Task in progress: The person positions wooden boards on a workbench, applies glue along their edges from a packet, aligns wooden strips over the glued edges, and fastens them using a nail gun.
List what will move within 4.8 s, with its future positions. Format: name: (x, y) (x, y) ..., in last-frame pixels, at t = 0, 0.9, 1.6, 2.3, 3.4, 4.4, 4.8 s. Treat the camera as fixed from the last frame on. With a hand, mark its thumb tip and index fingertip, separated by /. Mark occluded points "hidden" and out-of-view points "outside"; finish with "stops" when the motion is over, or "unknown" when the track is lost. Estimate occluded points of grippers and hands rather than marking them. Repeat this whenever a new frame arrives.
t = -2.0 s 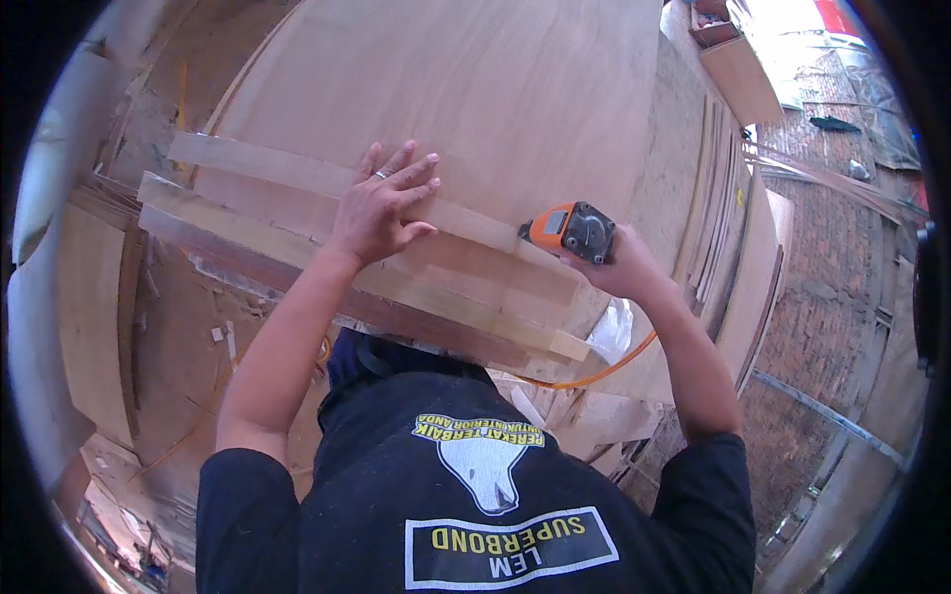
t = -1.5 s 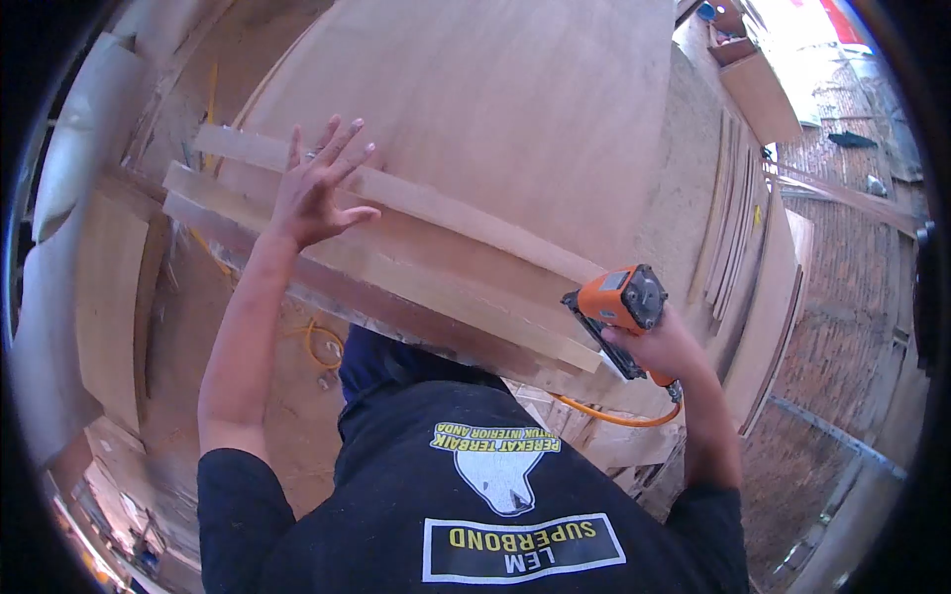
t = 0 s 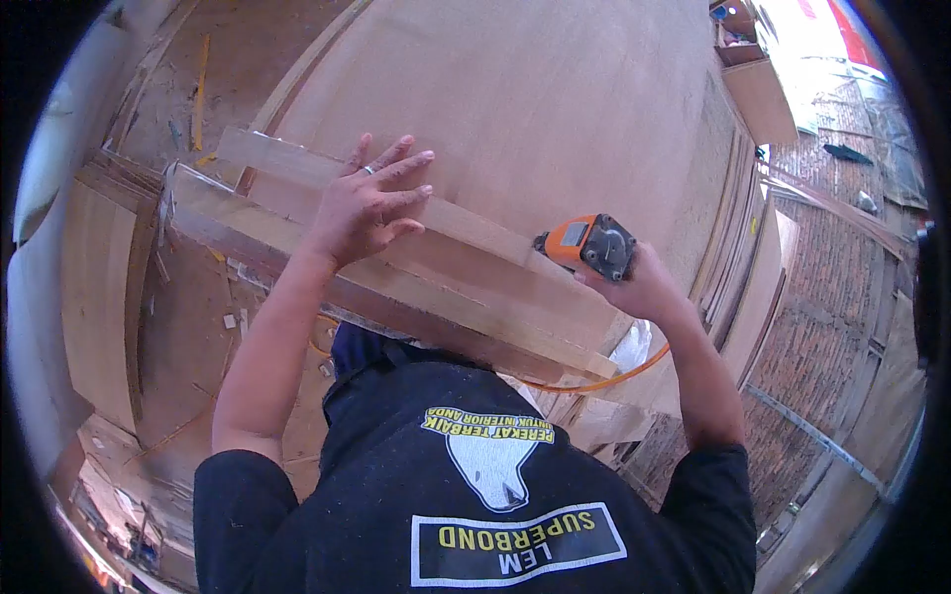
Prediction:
orange pneumatic nail gun: (588, 245) (530, 218) (477, 209) (431, 186) (294, 137) (292, 139) (314, 140)
left hand: (413, 231)/(425, 197) (414, 229)/(425, 199) (315, 197)/(316, 145) (293, 191)/(303, 150) (305, 194)/(323, 149) stops
right hand: (584, 278)/(586, 251) (536, 254)/(539, 231) (503, 248)/(507, 210) (475, 229)/(481, 199) (391, 190)/(401, 156) (388, 184)/(390, 154) (404, 193)/(401, 165)

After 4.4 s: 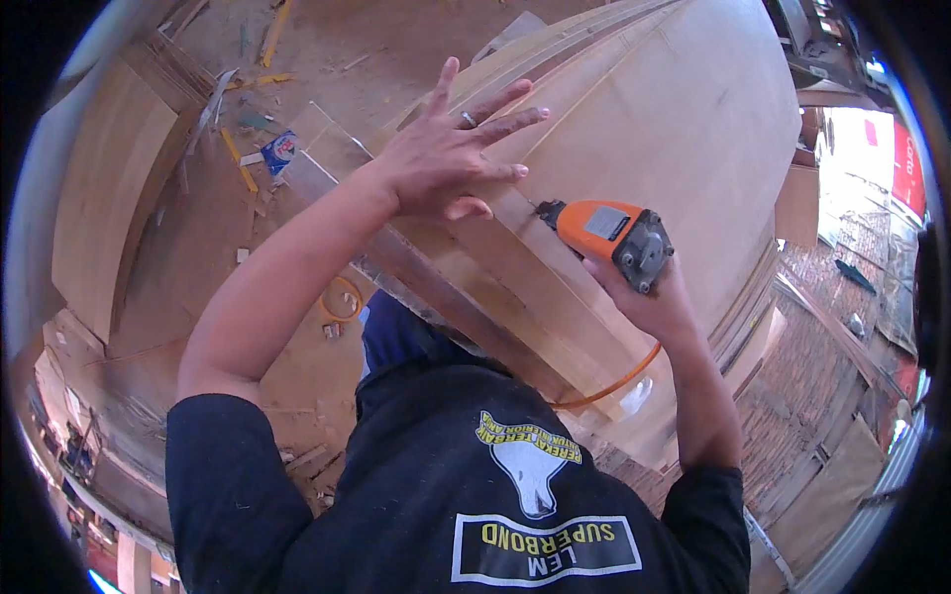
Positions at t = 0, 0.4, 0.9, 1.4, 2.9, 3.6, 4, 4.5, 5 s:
orange pneumatic nail gun: (614, 241) (611, 244) (607, 242) (630, 255) (634, 319) (643, 411) (631, 412) stops
plywood sheet with wooden edge strip: (676, 141) (676, 141) (676, 141) (676, 141) (676, 141) (676, 141) (676, 141) (668, 135) (646, 157)
left hand: (473, 216)/(515, 179) (472, 213)/(515, 179) (469, 211)/(515, 178) (473, 210)/(519, 179) (479, 230)/(553, 180) (357, 262)/(315, 239) (420, 340)/(374, 328) (442, 360)/(404, 339) (435, 341)/(488, 320)
right hand: (590, 262)/(596, 232) (596, 272)/(597, 243) (596, 275)/(600, 248) (615, 285)/(621, 255) (639, 365)/(637, 342) (637, 419)/(640, 421) (673, 372)/(675, 360) (689, 335)/(673, 325) (657, 381)/(647, 364)

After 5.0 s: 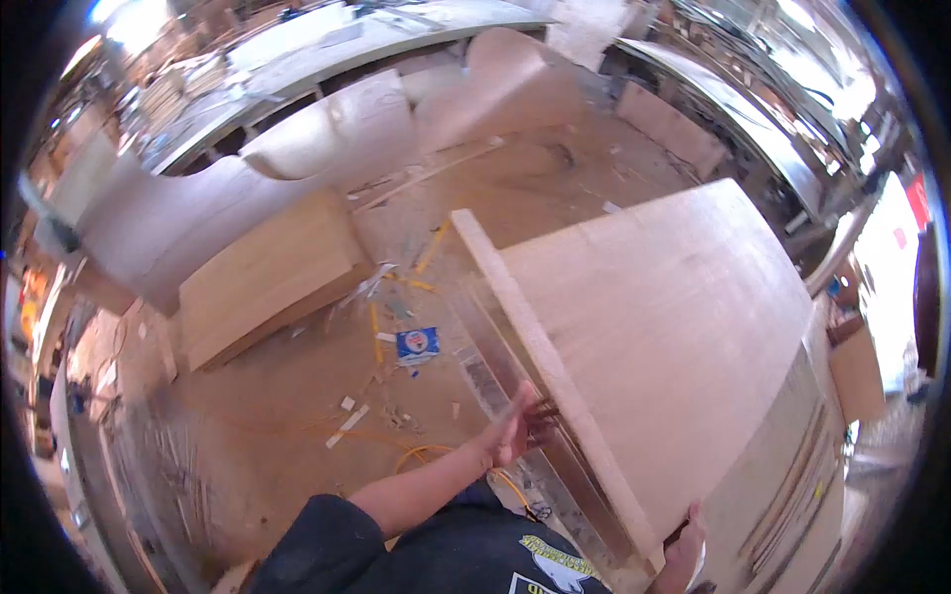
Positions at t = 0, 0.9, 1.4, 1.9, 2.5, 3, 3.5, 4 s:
plywood sheet with wooden edge strip: (669, 334) (671, 343) (686, 290) (715, 235) (833, 479) (765, 474) (753, 446) (716, 414)
left hand: (522, 382)/(555, 399) (490, 319)/(505, 302) (529, 264)/(543, 259) (754, 369)/(747, 298) (768, 558)/(815, 489) (672, 454)/(680, 422) (701, 421)/(670, 389) (614, 404)/(574, 356)
right hand: (699, 501)/(690, 494) (664, 521)/(677, 517) (667, 475)/(678, 471) (649, 423)/(656, 421) unknown

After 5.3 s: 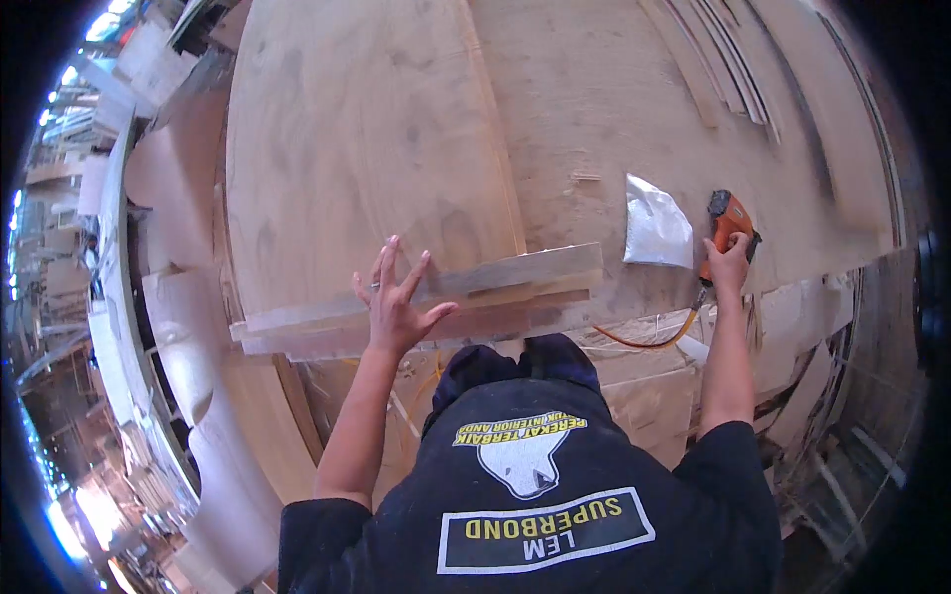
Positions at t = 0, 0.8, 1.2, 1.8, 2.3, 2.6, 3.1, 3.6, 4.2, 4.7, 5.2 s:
orange pneumatic nail gun: (730, 223) (579, 254) (536, 252) (526, 247) (573, 242) (522, 262) (487, 260) (478, 263) (444, 262) (411, 270) (406, 264)
left hand: (454, 309)/(430, 256) (439, 301)/(424, 263) (436, 302)/(420, 265) (436, 303)/(422, 264) (401, 319)/(357, 270) (352, 328)/(327, 291) (339, 320)/(327, 296) (338, 318)/(327, 295) (337, 319)/(327, 296) (338, 320)/(327, 298) (337, 327)/(323, 298)
right hand: (708, 239)/(733, 236) (551, 290)/(551, 253) (522, 287)/(521, 257) (536, 266)/(528, 253) (544, 280)/(547, 243) (496, 301)/(499, 263) (480, 290)/(475, 272) (465, 289)/(460, 268) (426, 297)/(427, 276) (388, 307)/(393, 279) (382, 300)/(387, 277)

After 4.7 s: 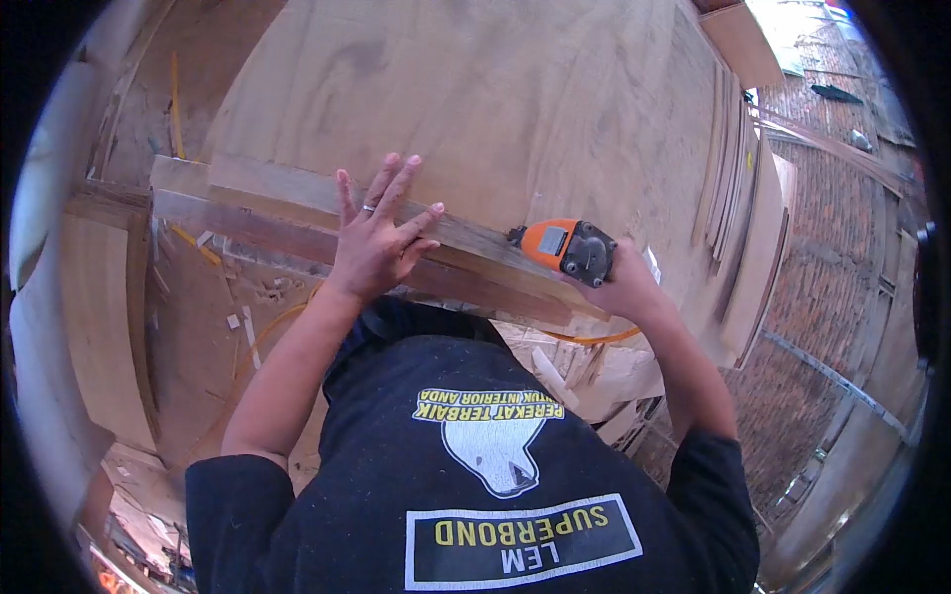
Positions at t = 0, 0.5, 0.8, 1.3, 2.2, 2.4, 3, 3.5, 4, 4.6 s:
orange pneumatic nail gun: (568, 249) (568, 241) (533, 227) (505, 215) (527, 208) (583, 225) (430, 189) (429, 185) (381, 164) (275, 137)
left hand: (430, 246)/(441, 212) (425, 255)/(440, 211) (353, 231)/(351, 185) (349, 226)/(348, 189) (347, 225)/(349, 187) (349, 227)/(347, 175) (257, 205)/(263, 162) (258, 201)/(265, 163) (242, 204)/(248, 155) (231, 198)/(240, 154)
right hand: (564, 281)/(569, 254) (566, 273)/(569, 249) (520, 262)/(527, 230) (492, 248)/(497, 219) (515, 243)/(519, 204) (562, 256)/(572, 220) (407, 233)/(425, 193) (418, 223)/(430, 190) (354, 204)/(375, 168) (257, 176)/(276, 147)

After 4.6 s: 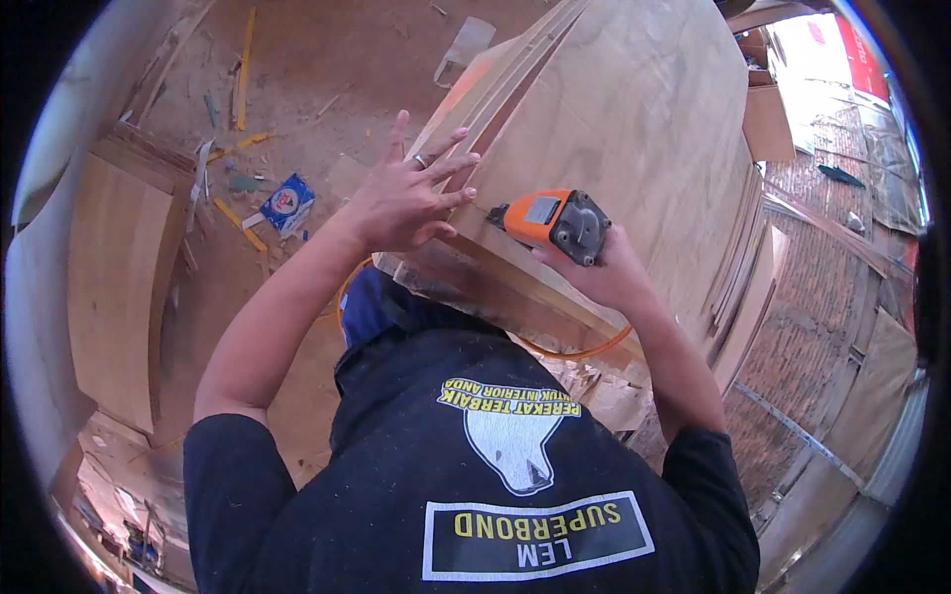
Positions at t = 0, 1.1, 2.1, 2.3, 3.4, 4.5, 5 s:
orange pneumatic nail gun: (556, 224) (586, 260) (608, 301) (637, 334) (670, 352) stops
plain reddish plywood sheet: (752, 304) (752, 304) (752, 304) (752, 304) (752, 304) (743, 347) (744, 354)
left hand: (446, 236)/(471, 200) (444, 234)/(472, 211) (506, 280)/(541, 231) (550, 308)/(586, 272) (625, 319)/(626, 279) (670, 366)/(687, 353) (698, 347)/(713, 332)
right hand: (539, 252)/(543, 227) (576, 287)/(583, 261) (618, 337)/(618, 315) (642, 364)/(643, 343) (666, 365)/(670, 362) (704, 382)/(696, 380) (704, 386)/(700, 384)

